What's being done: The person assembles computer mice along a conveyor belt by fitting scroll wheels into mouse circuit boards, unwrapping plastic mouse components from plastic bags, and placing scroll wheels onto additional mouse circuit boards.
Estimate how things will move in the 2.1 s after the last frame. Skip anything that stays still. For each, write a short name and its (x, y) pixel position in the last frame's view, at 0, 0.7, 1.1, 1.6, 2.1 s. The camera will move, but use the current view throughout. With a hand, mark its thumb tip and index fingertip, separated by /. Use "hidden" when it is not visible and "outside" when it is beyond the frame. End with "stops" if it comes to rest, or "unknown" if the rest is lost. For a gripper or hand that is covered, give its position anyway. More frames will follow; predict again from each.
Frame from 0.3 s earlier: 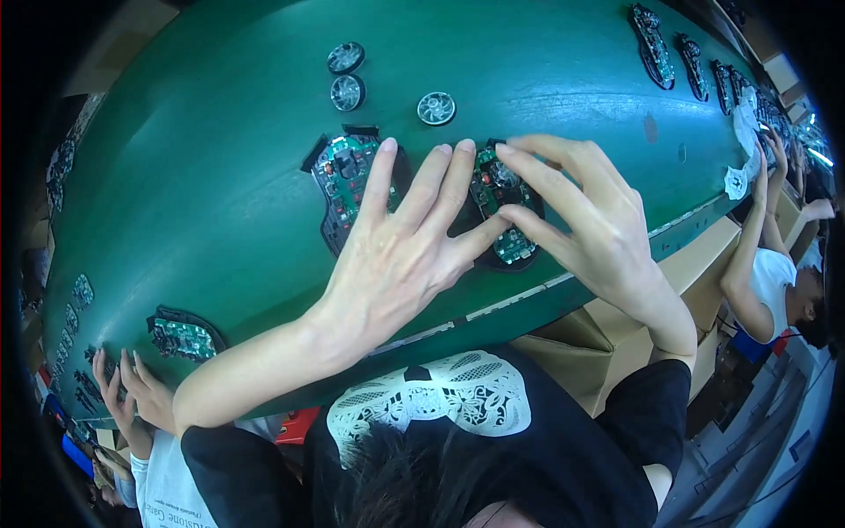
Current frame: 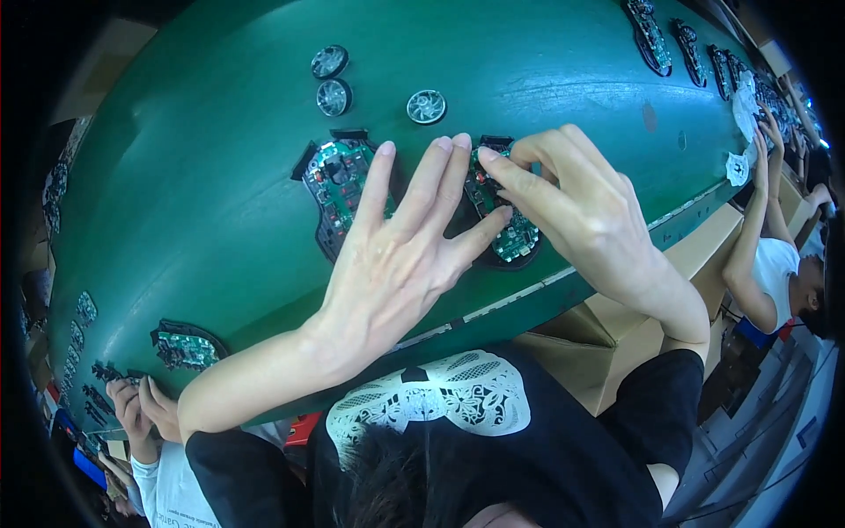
right hand: (517, 198)/(482, 156) (527, 213)/(496, 161) (553, 224)/(535, 183) (523, 250)/(538, 242) (531, 245)/(539, 239)

